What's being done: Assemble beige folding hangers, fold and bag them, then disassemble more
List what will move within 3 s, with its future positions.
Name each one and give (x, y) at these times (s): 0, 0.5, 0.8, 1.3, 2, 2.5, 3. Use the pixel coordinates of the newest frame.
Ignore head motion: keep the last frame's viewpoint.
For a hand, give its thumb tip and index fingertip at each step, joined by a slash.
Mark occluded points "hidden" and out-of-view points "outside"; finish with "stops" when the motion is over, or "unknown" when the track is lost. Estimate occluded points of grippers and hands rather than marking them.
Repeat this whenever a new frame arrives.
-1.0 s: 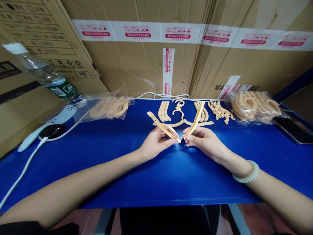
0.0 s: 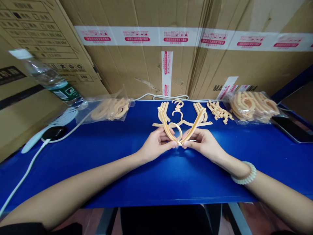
beige folding hanger with hook: (169, 133) (169, 134) (169, 134) (173, 135) (180, 124) (181, 128) (182, 128)
left hand: (179, 145)/(172, 134) (179, 146)/(173, 135) (179, 146)/(173, 135) (178, 139)/(169, 133) (160, 125)/(155, 122) (161, 130)/(159, 129) (160, 129)/(163, 127)
right hand: (181, 144)/(182, 140) (179, 146)/(180, 142) (178, 144)/(179, 141) (182, 139)/(183, 136) (208, 129)/(207, 126) (206, 131)/(207, 127) (207, 129)/(208, 125)

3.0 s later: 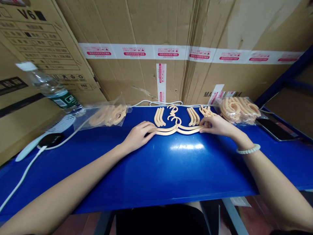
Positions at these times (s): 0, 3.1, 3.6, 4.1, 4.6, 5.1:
right hand: (199, 131)/(200, 127) (206, 111)/(206, 116) (215, 107)/(214, 112) (199, 134)/(198, 127) (197, 134)/(200, 130) (198, 134)/(200, 130)

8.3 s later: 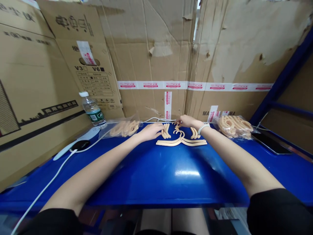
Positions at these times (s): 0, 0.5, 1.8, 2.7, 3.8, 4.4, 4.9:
beige curved hanger arm: (163, 132) (164, 133) (170, 136) (163, 146) (165, 145) (166, 140) (164, 138)
beige plastic hanger hook: (177, 123) (177, 123) (187, 132) (180, 136) (183, 138) (182, 141) (176, 138)
left hand: (162, 133)/(164, 133) (163, 136)/(164, 136) (176, 146)/(172, 137) (174, 148)/(169, 151) (177, 149)/(172, 149) (179, 151)/(174, 148) (179, 149)/(172, 146)
right hand: (179, 126)/(175, 124) (174, 127)/(174, 124) (182, 141)/(184, 137) (179, 143)/(180, 145) (178, 144)/(181, 146) (176, 149)/(178, 150) (190, 134)/(188, 134)

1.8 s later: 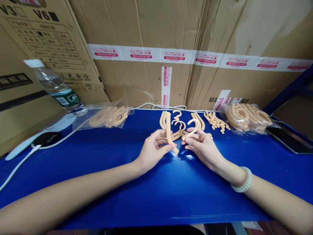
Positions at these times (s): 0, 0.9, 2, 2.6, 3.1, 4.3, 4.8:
beige curved hanger arm: (169, 132) (158, 146) (161, 145) (163, 136) (161, 135) (160, 135) (163, 137)
beige plastic hanger hook: (194, 127) (184, 133) (188, 137) (186, 140) (178, 134) (170, 139) (172, 142)
beige curved hanger arm: (202, 121) (202, 121) (202, 121) (202, 121) (201, 123) (197, 124) (195, 134)
left hand: (176, 145)/(171, 132) (173, 147)/(167, 152) (177, 149)/(171, 149) (180, 151)/(174, 147) (180, 149)/(171, 144) (177, 147)/(171, 140) (179, 152)/(171, 143)
right hand: (185, 139)/(187, 132) (182, 143)/(182, 144) (180, 145)/(183, 145) (177, 150)/(179, 150) (195, 127)/(192, 127) (186, 140)/(184, 136) (180, 151)/(181, 146)

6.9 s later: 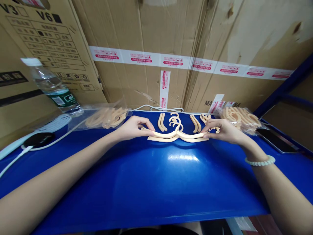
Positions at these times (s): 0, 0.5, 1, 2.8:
beige curved hanger arm: (161, 135) (164, 145) (163, 143) (163, 142)
beige plastic hanger hook: (177, 123) (179, 131) (179, 130) (179, 128)
beige curved hanger arm: (192, 136) (192, 145) (191, 143) (194, 144)
left hand: (156, 134)/(152, 132) (160, 144)/(155, 144) (160, 143)/(157, 142) (154, 129)/(148, 133)
right hand: (202, 137)/(202, 135) (202, 144)/(205, 143) (200, 142)/(207, 142) unknown

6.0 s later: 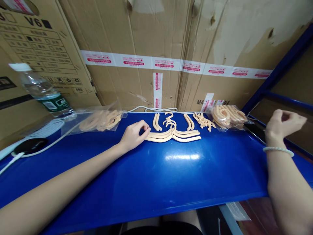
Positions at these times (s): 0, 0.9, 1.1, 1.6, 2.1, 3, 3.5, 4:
beige curved hanger arm: (154, 122) (154, 122) (154, 122) (154, 122) (156, 123) (154, 119) (164, 128) (156, 133)
beige plastic hanger hook: (170, 116) (170, 116) (170, 116) (170, 116) (168, 112) (191, 106) (181, 116) (184, 114)
left hand: (149, 128)/(145, 132) (147, 126)/(142, 131) (148, 126)/(145, 129) (149, 124)/(151, 122) (153, 125)/(158, 125) (153, 120)/(157, 123) (167, 136)/(168, 137) (165, 138)/(160, 135)
right hand: (275, 109)/(276, 110) (198, 126)/(199, 126) (198, 124)/(203, 127) (195, 119)/(194, 123) (168, 117)/(166, 115) (185, 105)/(183, 108) (179, 126)/(180, 126) (178, 131)/(178, 132)

